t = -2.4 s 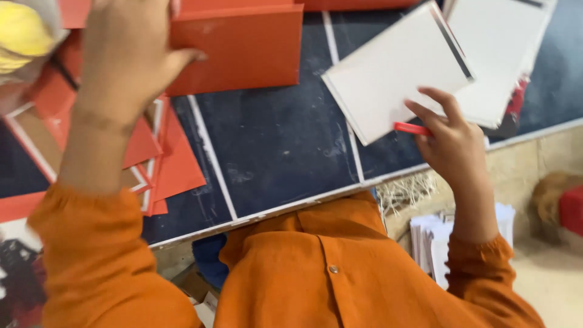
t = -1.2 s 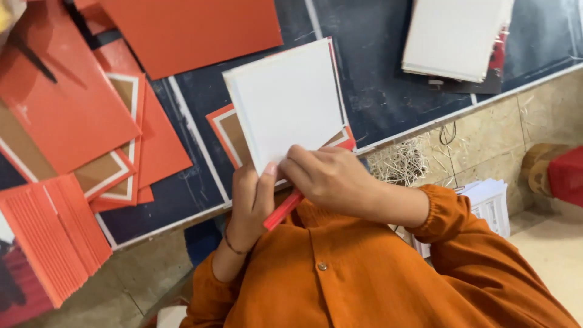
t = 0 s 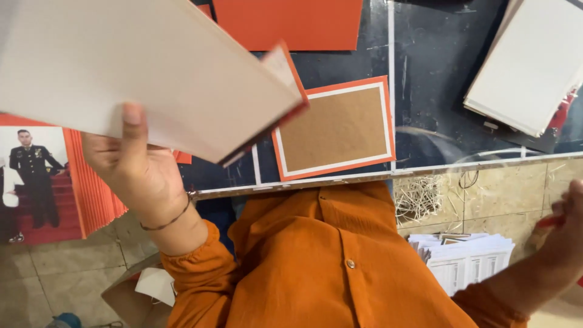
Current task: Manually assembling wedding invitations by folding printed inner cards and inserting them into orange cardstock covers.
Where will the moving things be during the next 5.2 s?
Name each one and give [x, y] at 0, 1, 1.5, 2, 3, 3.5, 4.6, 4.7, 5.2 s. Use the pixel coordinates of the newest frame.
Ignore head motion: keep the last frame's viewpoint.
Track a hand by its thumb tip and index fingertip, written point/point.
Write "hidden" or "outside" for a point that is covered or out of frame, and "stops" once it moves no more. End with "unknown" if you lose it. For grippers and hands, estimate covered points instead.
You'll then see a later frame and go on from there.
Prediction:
red plastic folding tool: [552, 221] [511, 78] [451, 99] [499, 147] [390, 117] stops
orange cover with brown panel: [332, 128] [332, 128] [332, 128] [329, 121] [323, 106] [323, 106] [335, 125] stops
folded wedding photo card: [146, 77] [328, 166] [325, 138] [423, 191] [331, 120] stops
left hand: [135, 109]/[126, 105] [302, 185]/[301, 190] [287, 97]/[299, 94] [334, 151]/[335, 125] [277, 132]/[271, 145] [277, 129]/[271, 143] [278, 119]/[272, 132] stops
right hand: [575, 187]/[564, 193] [515, 59]/[464, 50] [406, 119]/[417, 105] [506, 144]/[508, 122] [390, 106]/[393, 84] [390, 104]/[392, 84] [394, 107]/[390, 87] [396, 110]/[390, 86] [395, 113]/[390, 87]

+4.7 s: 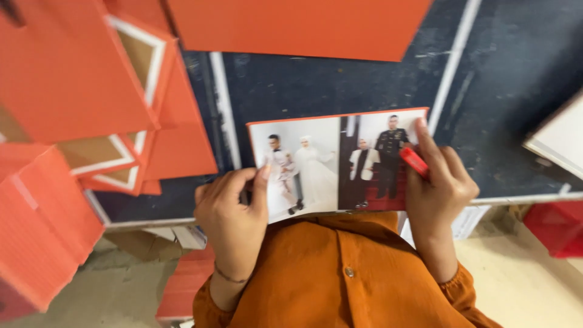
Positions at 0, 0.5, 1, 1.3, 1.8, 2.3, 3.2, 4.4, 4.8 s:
red plastic folding tool: [415, 162] [412, 161] [414, 157] [473, 176] [466, 177] [449, 169] [419, 167] [395, 168] [354, 192]
orange cover with brown panel: [339, 164] [338, 162] [340, 162] [352, 163] [353, 164] [326, 159] [327, 164] [335, 175] [335, 175]
left hand: [268, 168]/[260, 179] [269, 168]/[261, 180] [268, 167]/[261, 192] [266, 171]/[262, 183] [265, 169]/[262, 177] [261, 163]/[259, 174] [268, 160]/[255, 185] [273, 174]/[249, 185] [264, 173]/[250, 190]
right hand: [422, 148]/[423, 124] [420, 151]/[422, 125] [422, 148]/[425, 124] [430, 162]/[439, 139] [419, 165]/[418, 151] [401, 190]/[410, 180] [413, 182]/[430, 200] [390, 152]/[368, 150] [363, 185]/[326, 185]

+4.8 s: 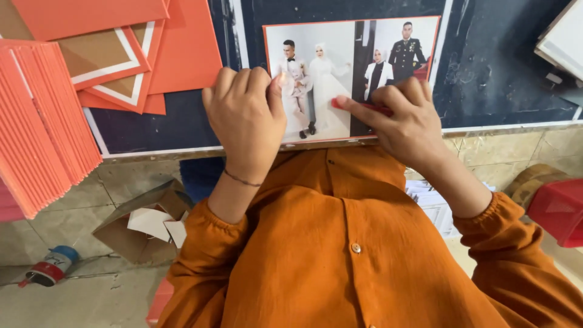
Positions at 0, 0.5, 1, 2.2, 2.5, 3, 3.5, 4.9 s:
red plastic folding tool: [369, 108] [277, 27] [278, 32] [395, 92] [418, 97] [398, 79] [293, 86] [442, 89]
folded wedding photo card: [350, 80] [350, 81] [350, 80] [352, 78] [348, 80] [331, 88] [351, 81] [354, 85]
left hand: [279, 74]/[264, 98] [265, 92]/[253, 106] [245, 103]/[231, 74] [338, 141]/[340, 114] [355, 145]/[360, 115] [279, 132]/[270, 123] [279, 135]/[268, 139] outside
right hand: [378, 101]/[340, 101] [300, 38]/[263, 23] [299, 51]/[272, 39] [357, 114]/[408, 74] [396, 107]/[420, 77] [390, 114]/[437, 67] [305, 107]/[298, 75] [433, 102]/[419, 97]

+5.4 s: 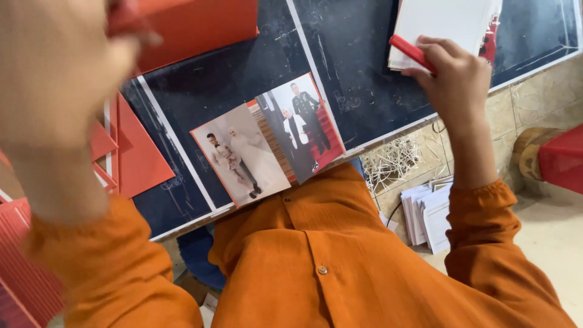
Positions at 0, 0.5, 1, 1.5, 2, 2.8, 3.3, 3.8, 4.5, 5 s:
red plastic folding tool: [414, 55] [561, 31] [293, 185] [291, 157] [526, 103] [399, 104] [452, 155] [395, 121] [327, 128] [325, 127]
orange cover with brown panel: [132, 18] [265, 149] [247, 162] [247, 162] [247, 162] [247, 162] [261, 151] [265, 145] stops
folded wedding photo card: [442, 27] [514, 28] [290, 104] [274, 150] [184, 163] [203, 192] [358, 190] [259, 144] [248, 118] [247, 114]
left hand: [150, 29]/[109, 26] [294, 207]/[293, 162] [281, 162]/[299, 169] [289, 220]/[278, 168] [133, 199]/[140, 193] [207, 227]/[201, 212] [273, 170]/[255, 136] [177, 200]/[227, 173] [212, 169]/[209, 183] [210, 166]/[208, 180]
right hand: [399, 65]/[419, 51] [562, 10]/[538, 35] [299, 175]/[306, 163] [265, 201]/[277, 194] [500, 92]/[499, 100] [383, 127]/[363, 117] [432, 163]/[436, 127] [366, 134]/[364, 112] [333, 125]/[318, 100] [336, 126]/[316, 100]

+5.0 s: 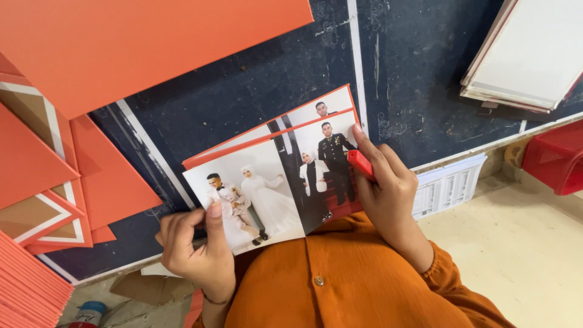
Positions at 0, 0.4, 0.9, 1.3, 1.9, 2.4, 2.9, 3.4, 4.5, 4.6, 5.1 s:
red plastic folding tool: [362, 165] [361, 164] [367, 160] [364, 160] [356, 159] stops
orange cover with brown panel: [271, 146] [276, 176] [299, 172] [297, 171] [290, 172] [291, 168] [300, 168] [298, 167] [302, 171] stops
folded wedding photo card: [282, 182] [281, 182] [287, 184] [287, 184] [298, 199] [297, 209] [287, 186] [290, 200] [285, 188] stops
left hand: [216, 203]/[211, 214] [219, 202]/[213, 214] [208, 199]/[212, 215] [207, 198]/[209, 210] [253, 239]/[237, 275] [236, 289]/[237, 275] [206, 209]/[207, 220] [234, 259]/[230, 267] [209, 214]/[213, 222] [207, 214]/[213, 222] [219, 206]/[215, 214]
right hand: [374, 161]/[358, 132] [371, 163]/[358, 130] [355, 149]/[356, 131] [354, 149]/[356, 128] [356, 152]/[353, 130] [360, 155]/[350, 131] [356, 152]/[350, 134] [362, 153]/[349, 131] [358, 148]/[348, 129] [353, 147]/[348, 130] [354, 154]/[346, 135]

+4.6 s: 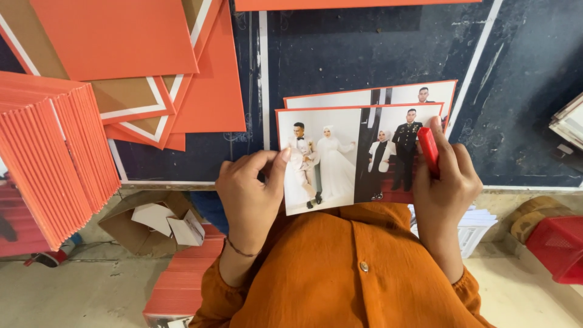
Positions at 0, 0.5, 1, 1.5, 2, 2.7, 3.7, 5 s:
red plastic folding tool: [430, 151] [427, 154] [416, 147] [481, 175] [452, 161] [444, 153] [440, 154] [408, 174]
orange cover with brown panel: [359, 155] [359, 157] [350, 151] [355, 148] [349, 149] [351, 149] [348, 149] [357, 150]
folded wedding photo card: [359, 157] [359, 159] [350, 153] [355, 150] [349, 150] [351, 150] [348, 150] [357, 151]
left hand: [287, 152]/[283, 164] [293, 152]/[284, 159] [304, 160]/[280, 165] [305, 156]/[275, 168] [304, 154]/[273, 166] [305, 157]/[273, 165] [308, 161]/[274, 164] [288, 147]/[271, 165]
right hand: [429, 142]/[435, 123] [427, 149]/[432, 127] [415, 149]/[426, 127] [445, 174]/[442, 150] [416, 180]/[426, 183] [430, 183]/[432, 187] [424, 176]/[432, 183] [407, 179]/[421, 148]

